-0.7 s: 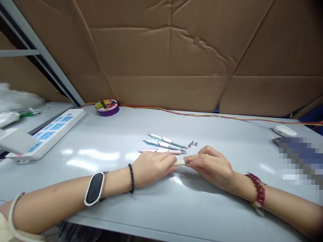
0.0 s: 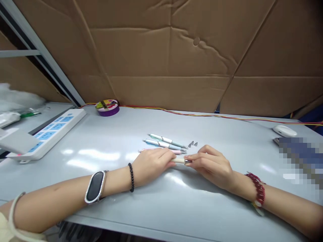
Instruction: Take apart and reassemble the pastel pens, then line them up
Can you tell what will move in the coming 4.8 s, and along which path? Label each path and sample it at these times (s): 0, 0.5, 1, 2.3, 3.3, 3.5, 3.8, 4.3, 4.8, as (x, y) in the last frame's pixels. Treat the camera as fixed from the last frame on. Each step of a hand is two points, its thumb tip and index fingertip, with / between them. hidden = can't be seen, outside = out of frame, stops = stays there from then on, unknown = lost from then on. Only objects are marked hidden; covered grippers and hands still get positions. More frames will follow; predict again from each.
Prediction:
cream pen: (176, 161) (176, 159) (173, 158) (176, 161) (168, 152) stops
pink pen: (175, 152) (175, 152) (175, 152) (170, 150) stops
light blue pen: (163, 144) (163, 144) (163, 144) (163, 144) (171, 146) stops
mint green pen: (167, 140) (167, 140) (167, 140) (167, 140) (173, 143) stops
left hand: (176, 163)/(173, 161) (171, 161)/(180, 153) (172, 165)/(183, 161) (173, 161)/(175, 161) (167, 155)/(173, 143) stops
right hand: (194, 161)/(191, 169) (193, 160)/(190, 166) (195, 157)/(190, 159) (192, 157)/(190, 154) (187, 153)/(183, 139) (190, 151)/(185, 140) (192, 148)/(187, 141) (191, 150)/(184, 144) (191, 153)/(183, 148)

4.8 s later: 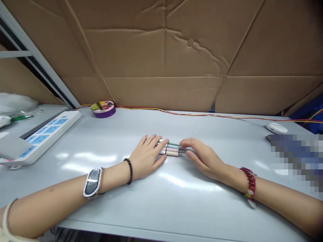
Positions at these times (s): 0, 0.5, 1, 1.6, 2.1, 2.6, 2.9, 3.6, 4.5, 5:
cream pen: (166, 153) (165, 152) (165, 153) (166, 153) (166, 153) (171, 159) (168, 161) (171, 160) (172, 157) (174, 152)
pink pen: (166, 149) (166, 149) (166, 149) (166, 149) (167, 149) (156, 147) stops
light blue pen: (169, 147) (169, 147) (169, 147) (169, 147) (170, 147) (160, 144) stops
mint green pen: (171, 144) (170, 144) (171, 144) (170, 144) (171, 144) (162, 140) stops
silver cone pen tip: hidden hidden hidden hidden hidden hidden hidden (188, 162) (181, 157) (183, 153)
left hand: (166, 155)/(169, 143) (165, 155)/(170, 143) (166, 155)/(169, 143) (165, 155)/(169, 141) (165, 155)/(169, 146) (170, 158)/(169, 157) (171, 160)/(175, 149) (172, 162)/(169, 160) (169, 157)/(169, 160) (172, 151)/(171, 152)
right hand: (188, 152)/(180, 148) (191, 153)/(182, 153) (191, 155)/(183, 153) (187, 154)/(179, 147) (188, 153)/(180, 148) (189, 152)/(184, 151) (196, 158)/(191, 159) (191, 164)/(190, 165) (187, 159)/(181, 156) (188, 151)/(183, 150)

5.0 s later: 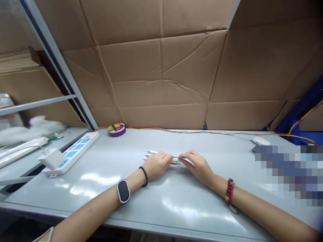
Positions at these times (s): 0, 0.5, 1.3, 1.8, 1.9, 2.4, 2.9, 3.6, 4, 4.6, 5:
cream pen: (173, 161) (174, 163) (175, 165) (175, 167) (176, 167) (177, 169) (174, 166) (174, 168) (174, 169) stops
silver cone pen tip: (179, 161) (181, 162) (182, 164) (182, 167) (182, 166) (183, 165) (184, 164) (184, 167) (184, 167) (184, 168) (185, 170)
left hand: (171, 160)/(171, 162) (171, 161)/(175, 164) (172, 163)/(176, 164) (173, 165)/(175, 168) (174, 165)/(176, 170) (174, 167)/(179, 169) (174, 163)/(178, 164) (174, 164)/(178, 165) (174, 164)/(178, 166) (173, 165)/(178, 167) (173, 167)/(178, 168)
right hand: (183, 160)/(179, 159) (185, 163)/(180, 162) (185, 166)/(182, 165) (183, 168)/(183, 168) (183, 168)/(184, 170) (183, 171)/(182, 169) (184, 171)/(180, 165) (184, 171)/(182, 167) (184, 171)/(183, 168) (183, 171)/(184, 171) (182, 176)/(183, 170)

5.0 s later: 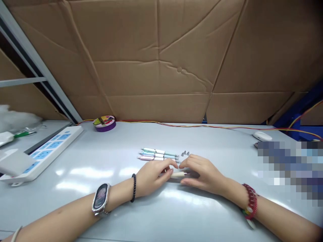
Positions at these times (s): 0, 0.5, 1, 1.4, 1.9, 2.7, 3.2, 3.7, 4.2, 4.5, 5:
cream pen: (174, 175) (173, 176) (173, 177) (169, 176) (169, 176) (169, 176) (169, 176) (169, 176) (169, 176) (171, 179) (174, 182)
silver cone pen tip: (186, 174) (187, 176) (187, 178) (186, 175) (186, 175) (186, 175) (186, 175) (186, 175) (186, 175) (188, 180) (189, 183)
left hand: (171, 169)/(177, 170) (171, 169)/(177, 169) (171, 170)/(176, 169) (171, 165)/(176, 164) (168, 166)/(172, 166) (170, 167)/(168, 169) (173, 168)/(166, 171) (173, 168)/(165, 170) (175, 169)/(172, 169) (175, 175)/(176, 177) (175, 173)/(173, 177)
right hand: (182, 180)/(182, 173) (183, 181)/(187, 179) (182, 182)/(185, 177) (190, 159)/(183, 151) (190, 160)/(183, 157) (189, 159)/(182, 157) (188, 160)/(183, 158) stops

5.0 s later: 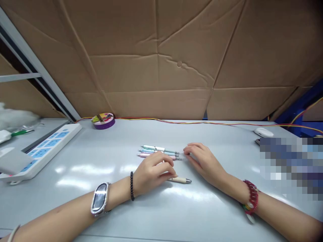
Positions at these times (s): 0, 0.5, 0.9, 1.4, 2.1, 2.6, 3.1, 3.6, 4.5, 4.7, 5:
cream pen: (174, 179) (172, 191) stops
pink pen: (144, 155) (169, 158) (170, 161) (171, 159) (170, 160) (171, 162) (171, 165) (170, 165) (171, 169) stops
silver cone pen tip: (189, 181) (192, 200) stops
silver cone pen tip: hidden hidden (186, 157) (189, 156) (186, 157) (183, 159) (183, 164) (185, 164) (184, 169) stops
left hand: (174, 170)/(173, 174) (167, 159)/(165, 163) (169, 163)/(166, 167) (171, 162)/(169, 166) (172, 160)/(168, 164) (170, 162)/(168, 166) (172, 165)/(169, 170) (174, 169)/(172, 165) (174, 171)/(177, 171) stops
right hand: (189, 155)/(185, 156) (190, 155)/(183, 153) (189, 157)/(186, 157) (191, 157)/(189, 156) (188, 160)/(186, 159) (188, 162)/(185, 160) (185, 166)/(182, 164) (186, 167)/(181, 165) (182, 172)/(186, 176) (182, 172)/(179, 163) (183, 170)/(182, 169)

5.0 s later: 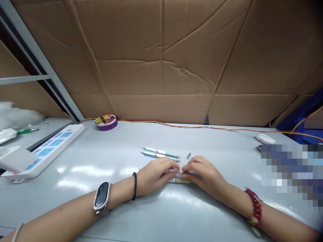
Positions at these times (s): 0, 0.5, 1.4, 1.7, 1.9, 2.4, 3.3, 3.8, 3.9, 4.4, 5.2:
pink pen: (173, 171) (173, 175) (173, 175) (175, 174) (173, 174) (175, 173) (175, 174) (174, 173) (176, 174) (178, 176) (179, 174)
left hand: (175, 173)/(179, 173) (169, 167)/(177, 172) (176, 178)/(178, 174) (173, 171)/(179, 172) (176, 179)/(178, 173) (175, 173)/(181, 176) (175, 173)/(181, 177) (175, 174)/(176, 177) (176, 175)/(176, 178) (175, 176)/(173, 180) (175, 179)/(174, 183)
right hand: (184, 174)/(184, 173) (183, 173)/(189, 180) (184, 175)/(186, 178) (183, 176)/(182, 174) (183, 176)/(185, 176) (183, 176)/(185, 178) (183, 176)/(184, 178) (183, 177)/(182, 174) (183, 178)/(182, 175) (182, 179)/(185, 179) (185, 175)/(191, 182)

